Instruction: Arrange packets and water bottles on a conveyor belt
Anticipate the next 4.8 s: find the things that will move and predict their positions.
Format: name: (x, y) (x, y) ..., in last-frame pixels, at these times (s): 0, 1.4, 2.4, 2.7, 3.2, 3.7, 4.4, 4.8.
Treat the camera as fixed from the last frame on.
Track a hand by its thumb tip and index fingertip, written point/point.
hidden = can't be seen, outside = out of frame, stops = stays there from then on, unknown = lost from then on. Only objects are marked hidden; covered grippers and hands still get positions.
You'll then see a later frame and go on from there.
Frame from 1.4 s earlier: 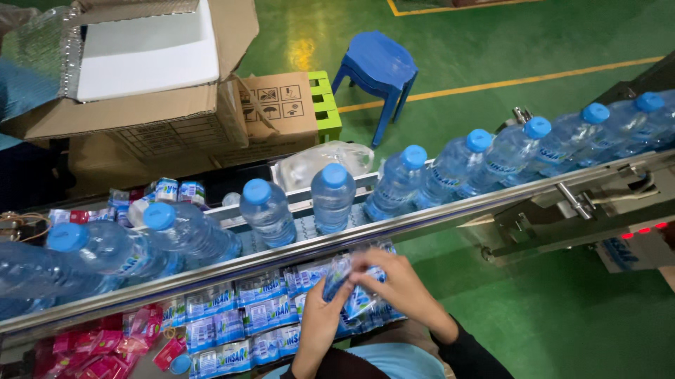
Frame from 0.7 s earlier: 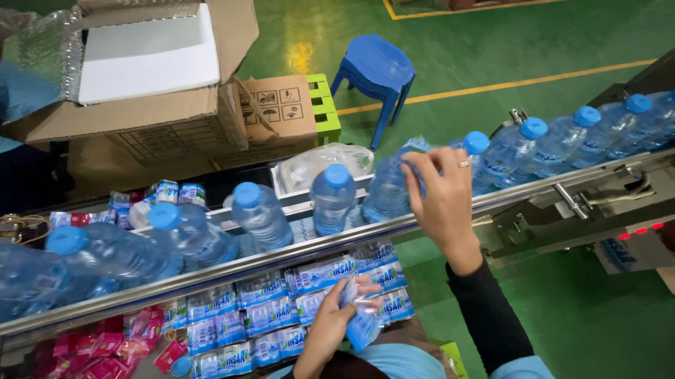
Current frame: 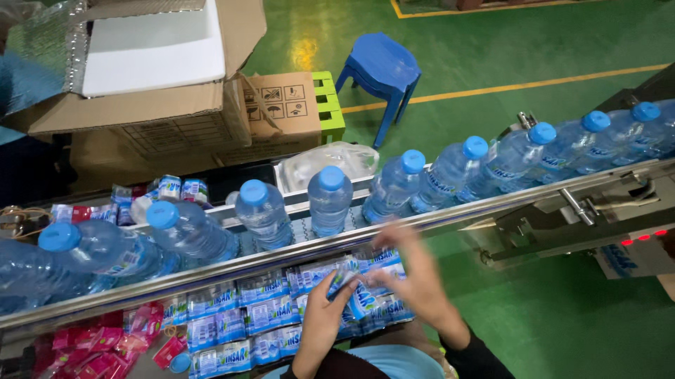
small bunch of blue label sleeves: (350, 291) (347, 281) (319, 282) (339, 284) (394, 225) (402, 175) hidden hidden
blue label sleeve: hidden (345, 273) (415, 183) hidden hidden hidden hidden hidden
left hand: (354, 280)/(338, 265) (359, 277)/(358, 265) (316, 273)/(328, 278) (338, 279)/(339, 260) (360, 268)/(357, 268) (345, 270)/(343, 261) (348, 282)/(340, 238) (360, 271)/(368, 263)
right hand: (366, 270)/(374, 242) (356, 278)/(360, 266) (393, 190)/(445, 149) (381, 257)/(393, 222) (404, 235)/(399, 224) (385, 184)/(416, 142) (361, 284)/(364, 279) (359, 276)/(367, 265)

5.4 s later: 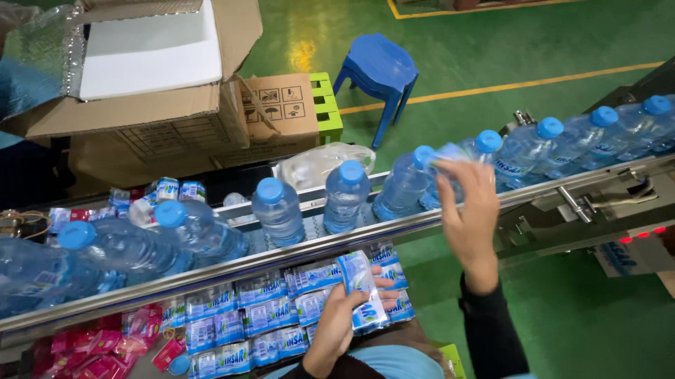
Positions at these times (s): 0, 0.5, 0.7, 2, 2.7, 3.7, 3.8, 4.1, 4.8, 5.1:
stack of blue label sleeves: (362, 291) (351, 273) (351, 271) (390, 268) (400, 281) (409, 253) (410, 251) (411, 252) (420, 251) (428, 245)
blue label sleeve: hidden hidden hidden (433, 251) (506, 157) hidden hidden hidden hidden hidden
blue label sleeve: hidden hidden hidden hidden hidden hidden hidden (435, 261) (580, 122) (578, 132)
left hand: (370, 284)/(382, 270) (366, 275)/(376, 266) (369, 276)/(376, 269) (399, 268)/(410, 265) (409, 268)/(421, 270) (428, 254)/(434, 249) (439, 256)/(436, 246) (409, 251)/(420, 266) (431, 248)/(438, 239) (441, 241)/(447, 234)
right hand: (440, 176)/(435, 166) (426, 178)/(490, 143) (430, 215)/(461, 200) (450, 240)/(452, 238) (482, 160)/(545, 128) (538, 202)/(547, 187) (431, 259)/(432, 238) (459, 262)/(452, 266) (573, 124)/(580, 129) (561, 132)/(607, 92)

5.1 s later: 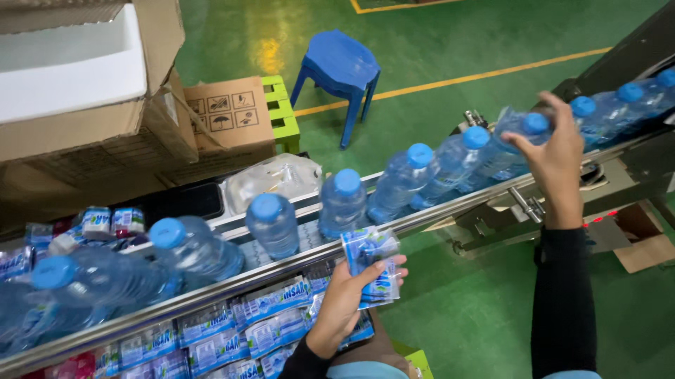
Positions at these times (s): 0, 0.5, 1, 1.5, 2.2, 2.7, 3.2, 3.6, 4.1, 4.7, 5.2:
stack of blue label sleeves: (372, 265) (377, 244) (407, 241) (395, 257) (408, 250) (401, 254) (389, 251) (421, 266) (401, 260) (403, 253) (410, 244)
blue label sleeve: hidden (407, 233) (471, 219) (517, 138) hidden hidden hidden hidden hidden hidden hidden
blue label sleeve: hidden hidden hidden hidden (454, 224) (502, 145) hidden hidden hidden hidden hidden
blue label sleeve: hidden hidden hidden hidden hidden hidden (405, 236) (485, 194) (521, 120) hidden hidden
left hand: (384, 261)/(391, 252) (409, 251)/(393, 230) (425, 238)/(431, 247) (402, 251)/(415, 236) (421, 247)/(436, 248) (407, 248)/(420, 240) (406, 248)/(405, 236) (424, 259)/(430, 267) (405, 251)/(411, 256) (407, 245)/(413, 243) (421, 244)/(419, 231)
right hand: (500, 135)/(541, 94) (411, 256)/(424, 231) (494, 217)/(495, 220) (499, 136)/(555, 102) (480, 218)/(480, 226) (489, 140)/(539, 108) (413, 250)/(414, 233) (518, 192)/(520, 188) (514, 126)/(525, 121) (506, 137)/(600, 96) (461, 242)/(457, 223)

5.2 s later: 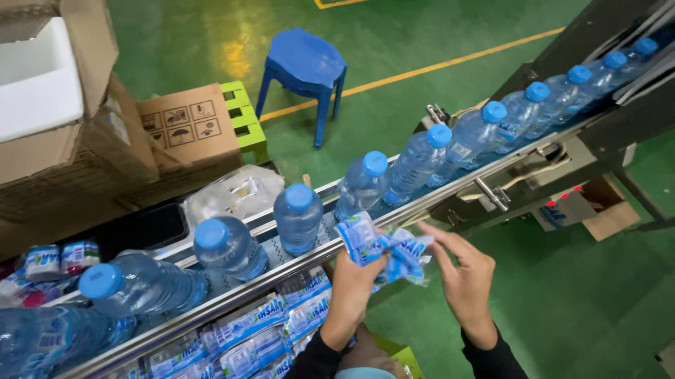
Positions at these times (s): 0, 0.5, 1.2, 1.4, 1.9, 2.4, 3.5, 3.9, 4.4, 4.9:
stack of blue label sleeves: (380, 248) (399, 254) (381, 264) (374, 267) (385, 250) (411, 267) (413, 235) (421, 231) (426, 258) (421, 239)
blue label sleeve: hidden hidden hidden hidden hidden hidden hidden (449, 236) (553, 100) (547, 104)
left hand: (391, 249)/(388, 234) (405, 256)/(408, 243) (390, 268)/(392, 256) (381, 267)/(382, 257) (396, 248)/(396, 245) (424, 265)/(432, 254) (428, 229)/(436, 225) (423, 225)/(434, 213) (431, 254)/(446, 239) (428, 239)/(440, 232)
right hand: (429, 243)/(423, 224) (492, 147)/(497, 129) (599, 104)/(638, 97) (572, 96)/(620, 82) (422, 248)/(420, 217) (522, 136)/(524, 123) (537, 119)/(595, 102) (469, 234)/(465, 244) (556, 92)/(550, 95) (519, 112)/(590, 75)

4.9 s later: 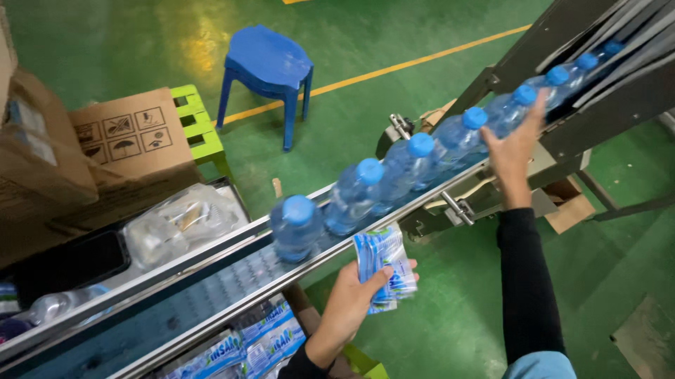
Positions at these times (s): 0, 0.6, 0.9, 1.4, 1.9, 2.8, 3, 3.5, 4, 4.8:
stack of blue label sleeves: (384, 265) (377, 266) (376, 251) (385, 270) (356, 279) (291, 332) (274, 360) outside outside outside
blue label sleeve: hidden hidden (411, 246) (536, 108) (519, 102) hidden hidden hidden hidden hidden
left hand: (390, 267)/(403, 255) (390, 265)/(390, 252) (380, 246)/(385, 238) (400, 262)/(410, 267) (368, 270)/(377, 272) (300, 319)/(310, 310) (284, 351)/(288, 340) outside/(266, 363) outside/(277, 371) (252, 369)/(284, 371)
right hand: (481, 123)/(548, 88) (405, 256)/(398, 244) (431, 247)/(425, 242) (539, 100)/(540, 94) (508, 101)/(556, 68) (384, 292)/(374, 288) (312, 349)/(308, 332) outside outside/(262, 377) (277, 372)/(275, 355)

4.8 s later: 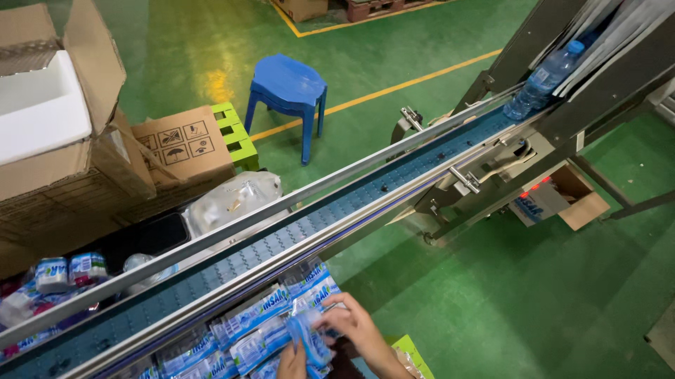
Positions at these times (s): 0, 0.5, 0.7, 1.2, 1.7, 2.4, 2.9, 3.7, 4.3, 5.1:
stack of blue label sleeves: (309, 339) (317, 328) (315, 324) (297, 355) outside outside outside (266, 343) (274, 334) (274, 334)
left hand: (299, 332)/(326, 337) (325, 337)/(332, 329) (312, 339)/(328, 338) (281, 344)/(302, 334) outside/(258, 366) (252, 364)/(261, 351) (252, 365)/(256, 351) (281, 357)/(259, 343) (274, 336)/(262, 318) (275, 335)/(259, 316)
right hand: (328, 314)/(323, 306) (341, 302)/(340, 284) (351, 290)/(348, 278) (297, 347)/(289, 331) (304, 310)/(299, 303) (291, 298)/(288, 283) (284, 302)/(282, 282) (281, 300)/(274, 285) (323, 270)/(327, 262) (313, 276)/(317, 269)

